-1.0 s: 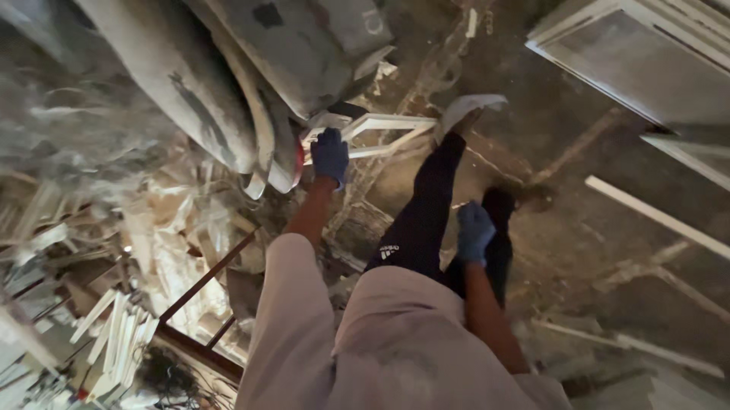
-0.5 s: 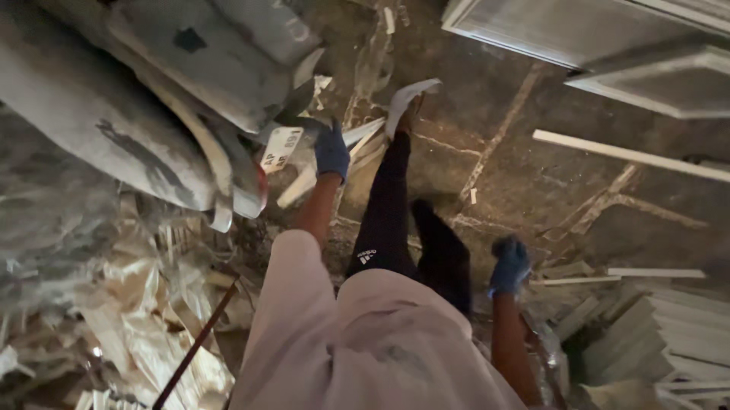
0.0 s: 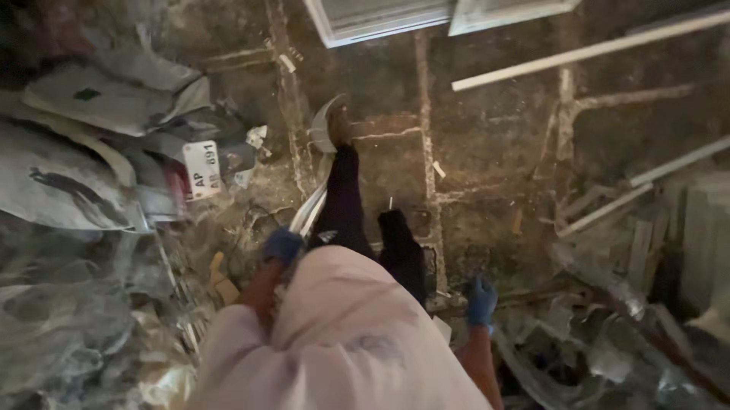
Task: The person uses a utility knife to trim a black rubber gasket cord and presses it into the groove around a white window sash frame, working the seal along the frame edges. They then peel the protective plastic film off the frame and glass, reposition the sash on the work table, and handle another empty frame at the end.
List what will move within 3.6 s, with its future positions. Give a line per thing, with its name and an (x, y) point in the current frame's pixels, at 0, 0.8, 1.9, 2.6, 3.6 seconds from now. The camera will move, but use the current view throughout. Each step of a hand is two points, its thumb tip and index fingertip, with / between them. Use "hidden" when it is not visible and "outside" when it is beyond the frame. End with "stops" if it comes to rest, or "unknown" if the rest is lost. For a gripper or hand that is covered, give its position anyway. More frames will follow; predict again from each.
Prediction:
white window sash frame: (308, 212) (525, 297) outside outside outside
left hand: (304, 234)/(299, 230) (492, 327)/(503, 307) outside outside outside
right hand: (468, 263)/(466, 269) (510, 380)/(504, 368) outside outside outside

